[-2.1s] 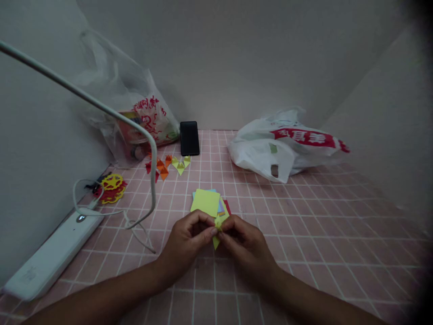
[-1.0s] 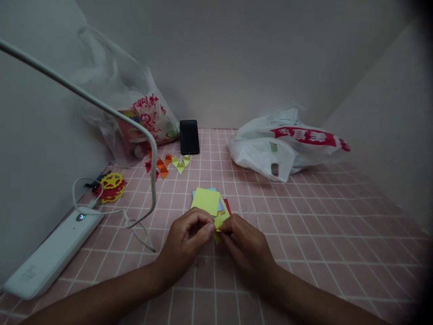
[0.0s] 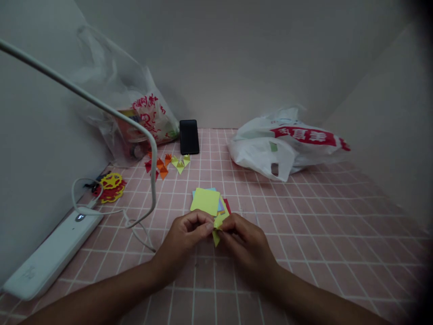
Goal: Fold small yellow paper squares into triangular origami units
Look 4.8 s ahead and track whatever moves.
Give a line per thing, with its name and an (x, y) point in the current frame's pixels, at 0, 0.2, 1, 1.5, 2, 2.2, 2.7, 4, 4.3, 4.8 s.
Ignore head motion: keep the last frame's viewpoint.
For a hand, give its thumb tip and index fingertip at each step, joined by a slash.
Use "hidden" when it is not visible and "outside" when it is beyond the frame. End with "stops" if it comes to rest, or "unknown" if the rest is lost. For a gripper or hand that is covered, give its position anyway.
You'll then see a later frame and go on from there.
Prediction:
small folded yellow origami unit: (216, 231) (217, 230) (218, 232) (219, 235) (219, 234) (217, 235) (216, 238) (215, 230) (215, 230) (182, 187)
left hand: (213, 224)/(213, 230) (213, 224)/(214, 225) (216, 229)/(217, 227) (216, 229)/(221, 231) (216, 229)/(220, 232) (216, 230)/(219, 234) (216, 232)/(218, 238) (212, 225)/(214, 225) (213, 225)/(213, 223) (179, 186)/(179, 186)
right hand: (221, 232)/(223, 238) (221, 229)/(224, 235) (220, 229)/(222, 234) (220, 230)/(224, 237) (224, 225)/(226, 231) (223, 228)/(225, 230) (220, 229)/(224, 231) (220, 227)/(220, 228) (220, 227)/(220, 228) (223, 218)/(222, 221)

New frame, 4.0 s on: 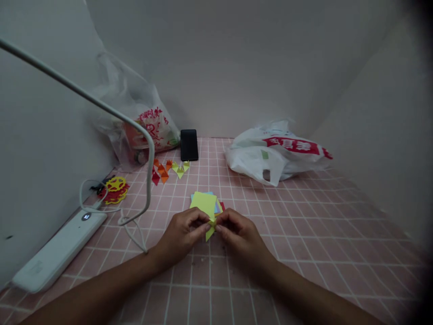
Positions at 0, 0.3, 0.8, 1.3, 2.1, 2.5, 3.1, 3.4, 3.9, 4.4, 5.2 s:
small folded yellow origami unit: (210, 228) (211, 228) (182, 190) (174, 189) (171, 183) (171, 182) (175, 181) (174, 175) stops
stack of colored paper squares: (208, 209) (208, 209) (208, 209) (208, 209) (208, 209) (208, 209) (208, 209) (208, 209) (208, 209) (209, 213) (210, 220)
yellow paper square: (203, 204) (203, 204) (203, 204) (203, 204) (203, 204) (203, 204) (203, 204) (203, 204) (203, 204) (204, 206) (208, 218)
left hand: (209, 225)/(211, 225) (209, 224)/(209, 223) (179, 189)/(179, 189) (169, 188)/(171, 191) (166, 182)/(168, 180) (167, 181)/(167, 179) (172, 181)/(168, 179) (172, 176)/(169, 174) (172, 177)/(174, 173) (202, 219)/(207, 193) (207, 231)/(211, 198)
right hand: (215, 226)/(215, 228) (216, 226)/(216, 228) (218, 218)/(218, 222) (216, 220)/(220, 228) (216, 218)/(220, 227) (217, 218)/(221, 227) (216, 219)/(220, 226) (216, 220)/(219, 227) (222, 213)/(223, 221) (224, 213)/(221, 215) (213, 236)/(211, 201)

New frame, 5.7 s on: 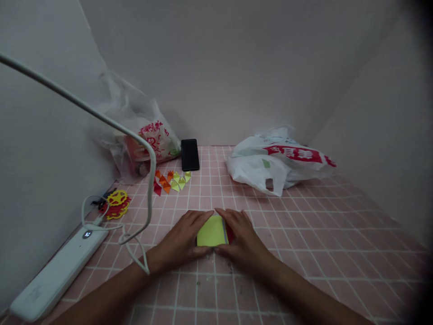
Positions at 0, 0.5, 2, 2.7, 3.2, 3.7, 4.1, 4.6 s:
yellow paper square: (211, 232) (210, 233) (213, 226) (215, 235) (219, 232) (214, 239) stops
yellow paper square: hidden hidden (213, 234) (202, 218) (196, 229) (203, 223) stops
left hand: (211, 250)/(217, 214) (209, 250)/(214, 221) (207, 234)/(214, 227) (210, 229)/(201, 237) (200, 225)/(205, 206) (215, 239)/(217, 240) (214, 236)/(210, 234) (205, 233)/(206, 235)
right hand: (218, 246)/(214, 211) (221, 249)/(214, 222) (227, 230)/(217, 228) (227, 225)/(230, 239) (229, 223)/(225, 233) (222, 237)/(219, 232) (220, 241)/(218, 232) (224, 237)/(221, 237)

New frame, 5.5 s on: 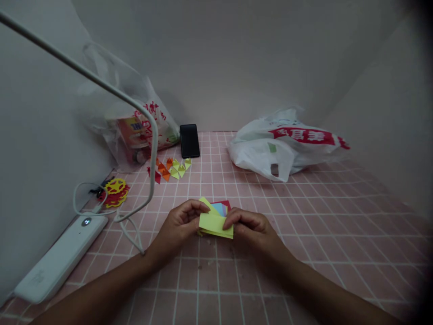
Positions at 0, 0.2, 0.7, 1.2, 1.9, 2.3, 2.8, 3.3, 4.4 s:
yellow paper square: (216, 226) (216, 225) (215, 226) (214, 228) (215, 233) (220, 229) (223, 229) (222, 229) (217, 235)
left hand: (209, 219)/(208, 212) (208, 220)/(209, 219) (202, 215)/(207, 216) (211, 219)/(207, 215) (211, 222)/(210, 222) (209, 214)/(213, 212) (219, 231)/(215, 240) (218, 228)/(214, 238) (213, 229)/(208, 235)
right hand: (231, 229)/(225, 231) (231, 228)/(225, 232) (233, 228)/(225, 237) (229, 232)/(222, 243) (226, 225)/(221, 229) (223, 221)/(227, 232) (226, 220)/(229, 232) (225, 221)/(229, 234) (222, 227)/(230, 235)

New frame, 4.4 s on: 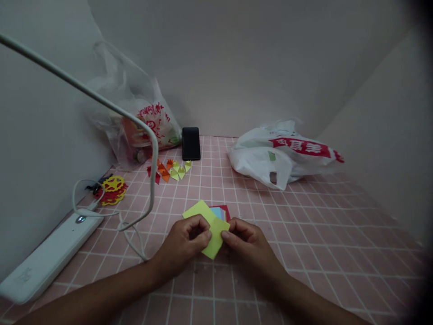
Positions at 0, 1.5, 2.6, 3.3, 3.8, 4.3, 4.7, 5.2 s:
yellow paper square: (216, 239) (218, 238) (212, 235) (214, 243) (232, 208) (228, 213) (216, 236) (213, 241)
yellow paper square: (200, 215) (200, 215) (200, 215) (200, 215) (204, 219) (212, 233) (214, 222) (214, 222)
left hand: (212, 233)/(207, 239) (216, 236)/(206, 242) (211, 220)/(201, 233) (215, 235)/(207, 244) (208, 231)/(205, 200) (213, 223)/(214, 199) (217, 228)/(210, 236) (217, 233)/(210, 228)
right hand: (221, 232)/(228, 240) (218, 232)/(219, 245) (219, 230)/(226, 241) (217, 234)/(226, 246) (240, 205)/(244, 215) (236, 207)/(240, 216) (222, 225)/(226, 228) (221, 231)/(222, 226)

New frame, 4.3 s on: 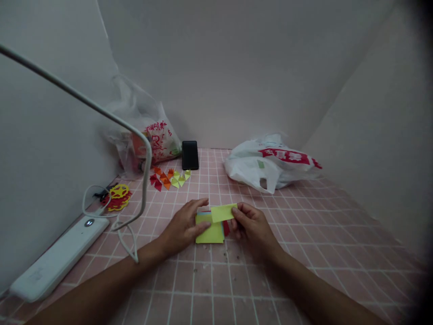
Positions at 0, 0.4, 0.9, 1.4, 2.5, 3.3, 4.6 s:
yellow paper square: (224, 213) (214, 233) (211, 239) (209, 237) (207, 241) (208, 243) (206, 249)
yellow paper square: (210, 231) (212, 221) stops
left hand: (211, 222)/(212, 201) (214, 226)/(208, 235) (214, 231)/(208, 228) (209, 230)/(207, 227) (211, 227)/(203, 226) (215, 232)/(213, 229) (216, 235)/(208, 243)
right hand: (231, 207)/(235, 216) (219, 222)/(222, 227) (217, 228)/(219, 225) (222, 228)/(220, 229) (220, 223)/(218, 235) (218, 229)/(224, 244) (213, 233)/(224, 252)

